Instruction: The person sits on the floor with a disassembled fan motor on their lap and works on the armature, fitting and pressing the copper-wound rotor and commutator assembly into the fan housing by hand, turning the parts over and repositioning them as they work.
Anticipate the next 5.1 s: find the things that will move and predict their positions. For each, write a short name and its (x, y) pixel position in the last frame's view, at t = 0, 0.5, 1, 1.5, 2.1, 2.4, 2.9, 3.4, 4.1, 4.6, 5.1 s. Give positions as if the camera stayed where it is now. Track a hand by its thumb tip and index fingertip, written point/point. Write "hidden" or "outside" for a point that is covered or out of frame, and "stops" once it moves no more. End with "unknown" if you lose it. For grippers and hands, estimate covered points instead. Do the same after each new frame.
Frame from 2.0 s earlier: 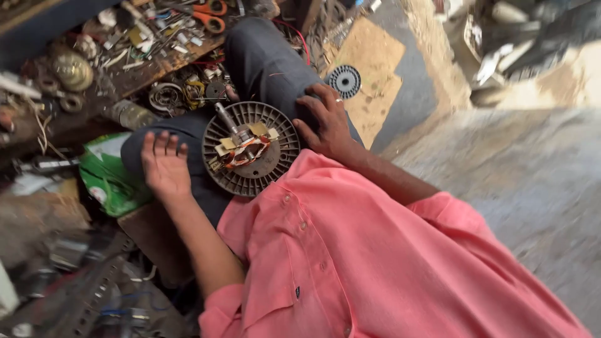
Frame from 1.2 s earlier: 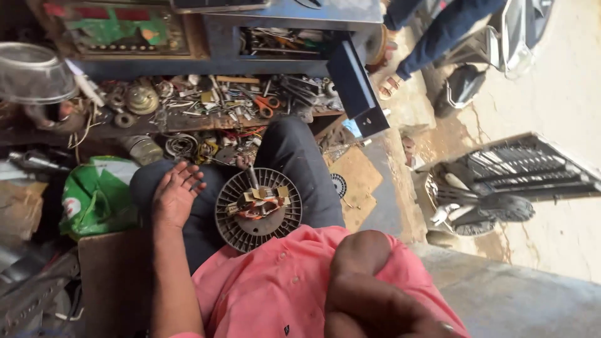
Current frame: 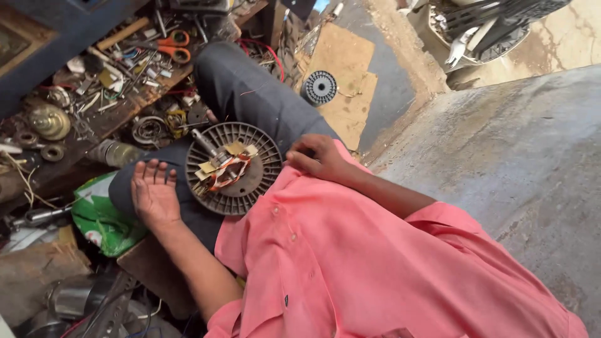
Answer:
copper-wound fan armature with steel shaft: (224, 167) (224, 167) (224, 167) (224, 167) (224, 167) (218, 157) (223, 158) (218, 156) (215, 151) (218, 152) (230, 148)
left hand: (135, 180)/(139, 161) (129, 175)/(132, 159) (132, 173)/(135, 158) (130, 170)/(134, 154) (140, 163)/(137, 149) (213, 170)/(206, 166) (217, 163)/(209, 155) (225, 156)/(205, 151) (219, 151)/(197, 142) (222, 154)/(198, 146) (238, 142)/(231, 125)
right hand: (288, 158)/(291, 158) (271, 145)/(276, 142) (272, 143)/(277, 139) (270, 144)/(275, 140) (272, 140)/(275, 136) (237, 153)/(221, 140) (230, 153)/(223, 155) (223, 151)/(236, 153) (210, 132)/(227, 143) (216, 137)/(233, 142) (235, 128)/(234, 129)

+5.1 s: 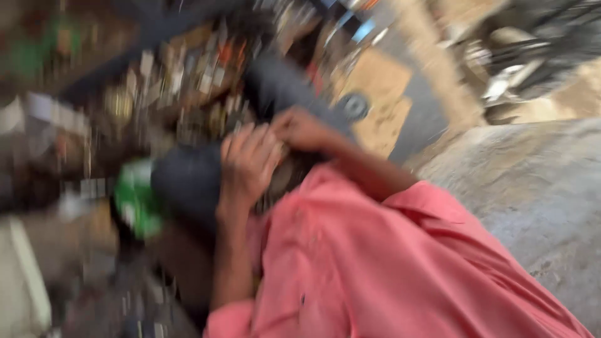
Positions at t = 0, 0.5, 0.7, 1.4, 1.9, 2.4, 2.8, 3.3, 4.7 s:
copper-wound fan armature with steel shaft: (268, 155) (257, 167) (263, 160) (258, 164) (260, 163) (254, 156) (266, 155) (259, 146) (259, 148)
left hand: (276, 150)/(272, 134) (232, 139)/(220, 134) (276, 164)/(273, 158) (242, 163)/(241, 153) (253, 154)/(250, 144) (243, 136)/(242, 130) (251, 161)/(257, 153) (261, 160)/(255, 153) (257, 142)/(255, 136)
right hand: (273, 137)/(272, 139) (273, 132)/(274, 133) (303, 154)/(300, 148) (287, 179)/(279, 174) (251, 154)/(243, 139) (249, 151)/(250, 144) (293, 174)/(286, 171) (264, 125)/(261, 121) (267, 140)/(262, 133)

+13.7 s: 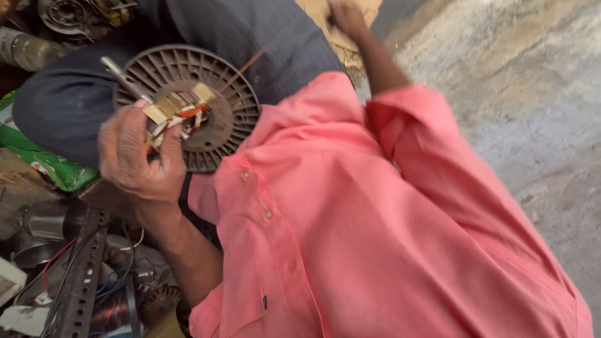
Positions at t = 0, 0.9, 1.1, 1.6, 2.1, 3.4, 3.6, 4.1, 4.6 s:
large round ribbed dark housing: (188, 108) (188, 108) (188, 108) (188, 108) (201, 100) (190, 100) stops
left hand: (181, 119)/(144, 103) (186, 123)/(149, 93) (188, 123)/(150, 93) (191, 146)/(123, 130) (171, 133)/(156, 129) (102, 117)/(86, 111) (140, 73)/(133, 67) (224, 45)/(207, 31) (212, 31)/(214, 18)

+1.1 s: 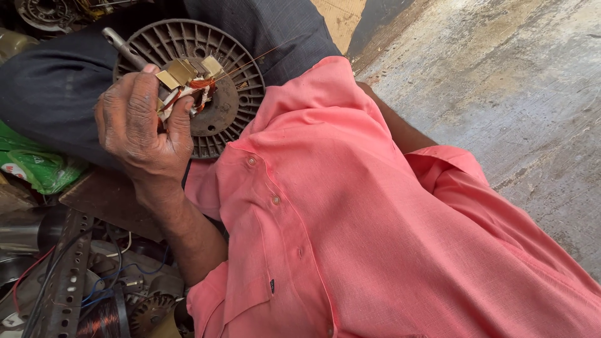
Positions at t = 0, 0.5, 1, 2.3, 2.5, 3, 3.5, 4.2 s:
large round ribbed dark housing: (191, 89) (191, 89) (205, 80) (193, 80) stops
left hand: (192, 103)/(152, 70) (198, 124)/(129, 99) (177, 109)/(164, 102) (98, 96)/(81, 89) (133, 61)/(126, 54) (218, 39)/(201, 25) (206, 24)/(207, 11) (216, 28)/(224, 21)
right hand: (336, 59)/(342, 65) (328, 47)/(332, 16) (246, 84)/(224, 26) outside outside outside outside outside

